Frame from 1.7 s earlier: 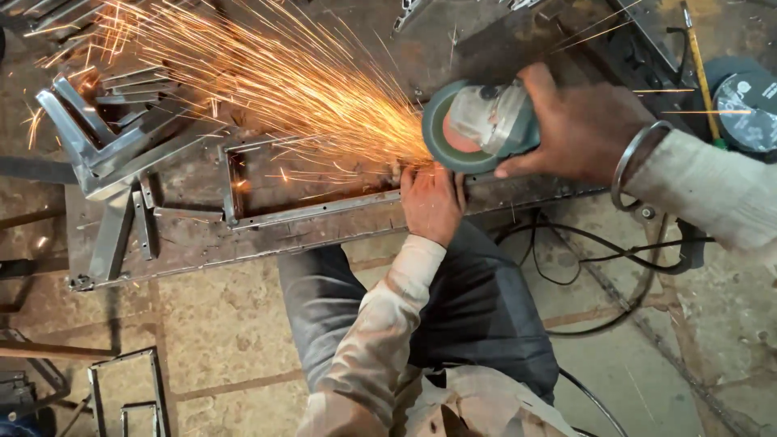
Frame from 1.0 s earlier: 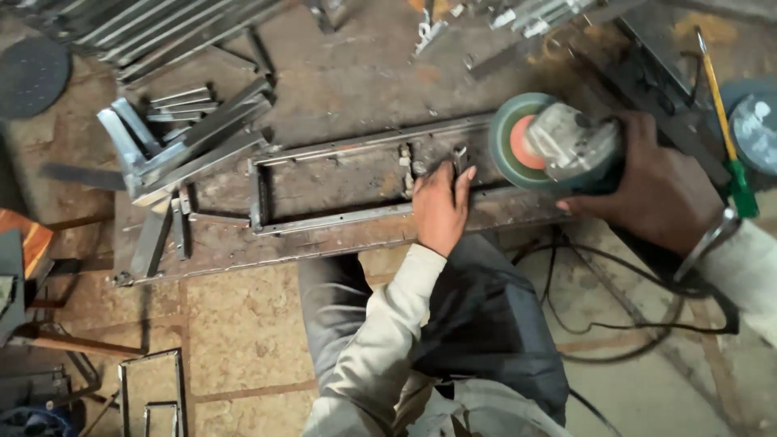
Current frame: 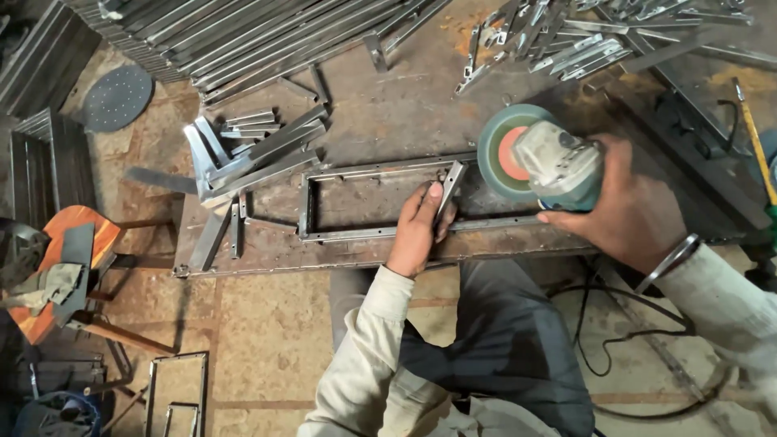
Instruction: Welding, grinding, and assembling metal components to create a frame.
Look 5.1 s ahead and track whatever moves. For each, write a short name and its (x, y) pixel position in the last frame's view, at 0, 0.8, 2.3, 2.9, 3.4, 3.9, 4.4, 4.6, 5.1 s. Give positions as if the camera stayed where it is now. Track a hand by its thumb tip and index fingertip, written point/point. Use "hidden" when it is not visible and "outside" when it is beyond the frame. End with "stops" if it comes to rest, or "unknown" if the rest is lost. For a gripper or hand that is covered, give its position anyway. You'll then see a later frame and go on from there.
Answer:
teal angle grinder: (559, 164) (567, 183) (565, 172) (533, 169) (531, 168) (529, 163) (552, 152) (551, 162) (549, 161)
short steel crossbar with holes: (448, 192) (444, 211) (496, 206) (491, 213) (493, 210) (494, 207) stops
left hand: (437, 189)/(447, 201) (428, 198)/(447, 211) (502, 213)/(488, 209) (501, 214)/(494, 204) (497, 212)/(489, 206) (498, 213)/(489, 205) (496, 216)/(485, 212) (498, 213)/(484, 210) (494, 211)/(484, 203)
right hand: (542, 220)/(595, 141) (554, 233)/(598, 155) (562, 222)/(618, 152) (534, 218)/(571, 140) (533, 220)/(566, 141) (526, 212)/(566, 136) (552, 201)/(600, 131) (555, 211)/(592, 130) (548, 210)/(586, 134)

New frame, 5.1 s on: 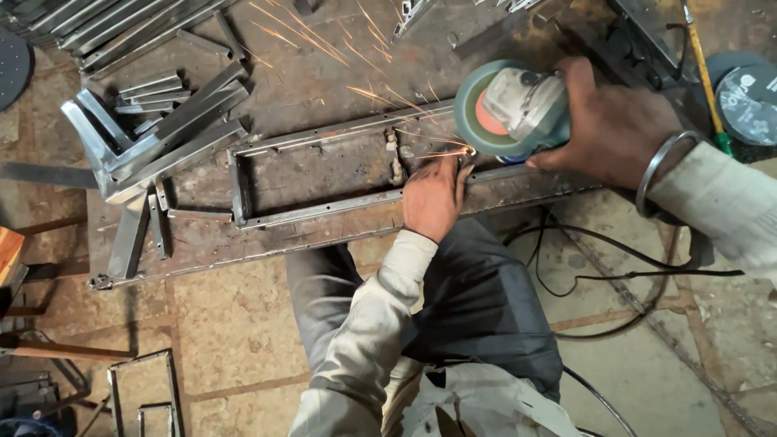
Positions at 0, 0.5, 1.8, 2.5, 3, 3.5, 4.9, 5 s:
teal angle grinder: (529, 107) (542, 105) (532, 158) (627, 125) outside hidden hidden hidden
short steel crossbar with holes: (465, 158) (466, 154) (428, 181) (401, 187) (395, 166) (441, 168) (420, 133) (419, 132)
left hand: (467, 169)/(455, 160) (469, 165)/(449, 166) (412, 179)/(414, 173) (392, 192)/(397, 192) (394, 182)/(373, 177) (446, 161)/(438, 154) (383, 218)/(379, 209) (393, 200)/(381, 188)
right hand: (531, 165)/(572, 71) (547, 161)/(611, 68) (520, 223)/(578, 125) (609, 181)/(704, 94) outside (557, 149)/(554, 133) (421, 131)/(423, 129) (418, 133)/(425, 133)

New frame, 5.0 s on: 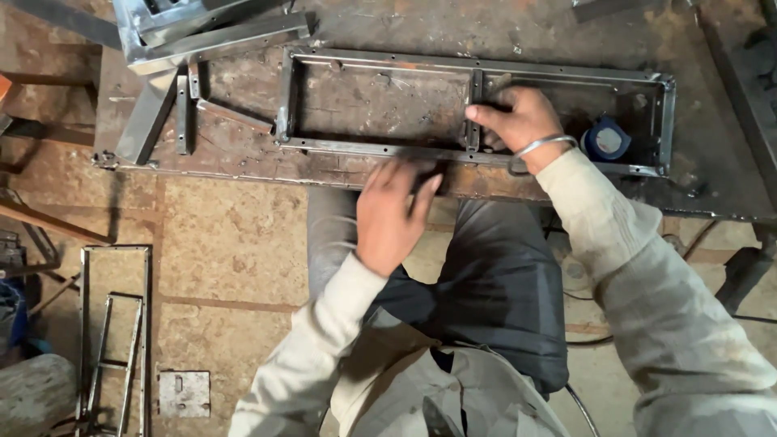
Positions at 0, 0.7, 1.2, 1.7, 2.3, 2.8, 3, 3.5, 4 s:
short steel crossbar with holes: (475, 112) (471, 106) (467, 98) (467, 103) (467, 104) (477, 124) (476, 120) (469, 116) (465, 114)
metal-handled hammer: (738, 103) (738, 103) (738, 103) (738, 103) (738, 103) (738, 103) (724, 101) (632, 158) (547, 145)
left hand: (435, 182)/(426, 163) (465, 156)/(436, 145) (463, 145)/(433, 145) (462, 146)/(434, 148) (461, 149)/(433, 146) (491, 152)/(462, 146) (480, 147)/(462, 145) (477, 149)/(451, 143) (471, 145)/(453, 138)
right hand: (474, 112)/(480, 114) (461, 115)/(480, 119) (459, 116)/(475, 120) (457, 118)/(472, 118) (453, 119)/(480, 124) (700, 154)/(734, 161) (729, 160)/outside (624, 216)/(634, 220) (548, 207)/(571, 191)

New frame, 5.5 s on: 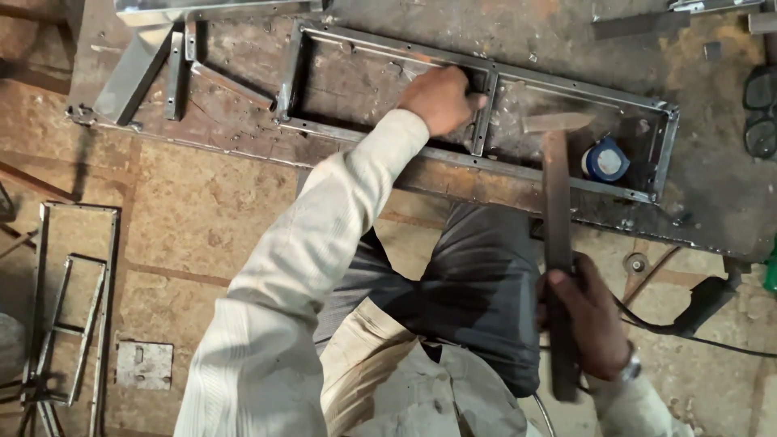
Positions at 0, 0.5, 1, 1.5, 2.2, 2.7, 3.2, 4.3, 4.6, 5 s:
short steel crossbar with holes: (484, 113) (482, 110) (482, 109) (480, 109) (477, 106) (475, 107) (469, 120) (482, 111) stops
metal-handled hammer: (559, 231) (562, 230) (543, 239) (540, 241) (523, 171) (522, 165) (512, 180) (555, 232) (556, 234) (558, 240)
left hand: (486, 114)/(453, 109) (451, 139)/(461, 128) (446, 138)/(461, 124) (450, 140)/(463, 127) (479, 147)/(455, 144) (477, 146)/(451, 140) (475, 146)/(451, 141) (473, 198)/(469, 146) (463, 154)/(444, 109) (509, 144)/(512, 70)
right hand: (557, 271)/(553, 265) (552, 261)/(544, 261) (546, 267)/(538, 264) (545, 266)/(533, 264) (515, 226)/(543, 195) (517, 221)/(542, 187) (521, 231)/(544, 198) (539, 270)/(546, 249) (541, 275)/(547, 252) (539, 277)/(546, 251)

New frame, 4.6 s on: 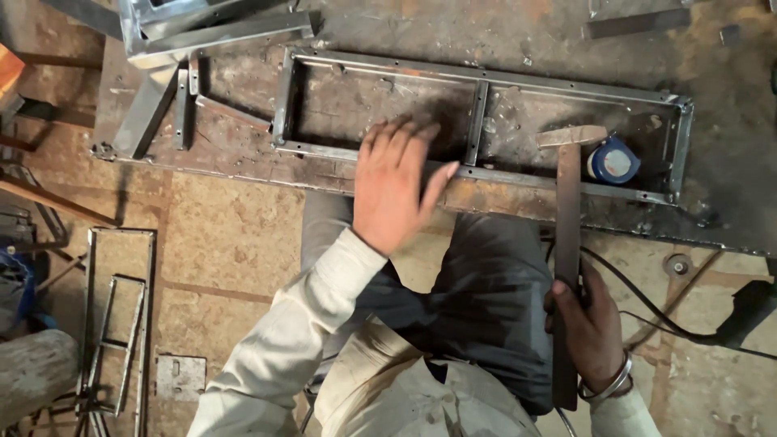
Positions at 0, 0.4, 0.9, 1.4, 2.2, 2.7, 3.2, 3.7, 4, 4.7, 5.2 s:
metal-handled hammer: (567, 243) (566, 250) (562, 243) (603, 243) (714, 113) stops
black MIG welding torch: (750, 311) (750, 311) (750, 311) (750, 311) (765, 320) (771, 324) (767, 374) outside (698, 213) (617, 173) (595, 146)
left hand: (459, 170)/(437, 128) (511, 154)/(505, 81) (502, 131)/(484, 75) (453, 141)/(428, 114) (483, 211)/(479, 164) (481, 213)/(483, 165) (462, 208)/(457, 162) (494, 184)/(484, 138) (511, 130)/(494, 76) (581, 223)/(573, 154) (596, 232)/(581, 153)
right hand: (558, 285)/(565, 259) (555, 288)/(563, 259) (550, 284)/(559, 256) (603, 285)/(606, 263) (766, 205)/outside (730, 336)/outside (723, 377)/(731, 378) outside/(762, 322) (729, 221)/(684, 243) (629, 200)/(627, 206) (637, 185)/(629, 176)

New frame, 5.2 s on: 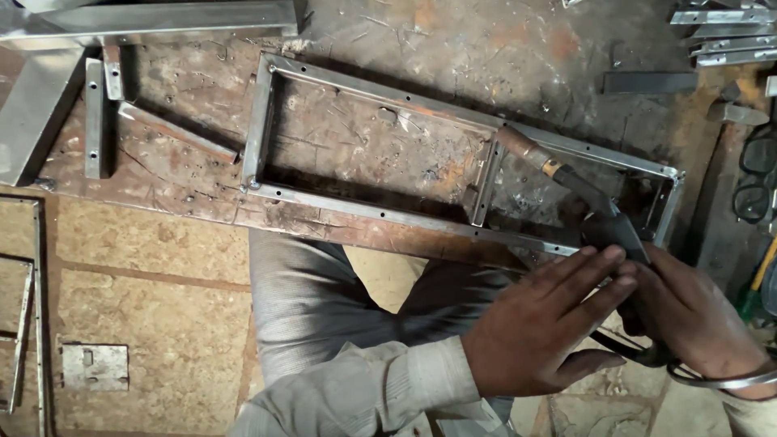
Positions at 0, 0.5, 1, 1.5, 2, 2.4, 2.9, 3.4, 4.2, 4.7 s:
black MIG welding torch: (616, 237) (610, 240) (612, 280) (594, 299) (596, 295) (600, 292) (591, 293) stops
left hand: (619, 367)/(620, 277) (617, 369)/(623, 280) (613, 396)/(637, 331) (598, 398)/(631, 343) (602, 399)/(633, 343) (607, 404)/(626, 341) (597, 396)/(628, 335) (596, 398)/(625, 334) (597, 401)/(629, 342) (594, 399)/(624, 336)
right hand: (637, 268)/(625, 248) (630, 272)/(612, 246) (644, 320)/(638, 299) (637, 338)/(627, 315) (640, 332)/(627, 314) (645, 328)/(640, 303) (628, 347)/(625, 310) (634, 325)/(631, 304) stops

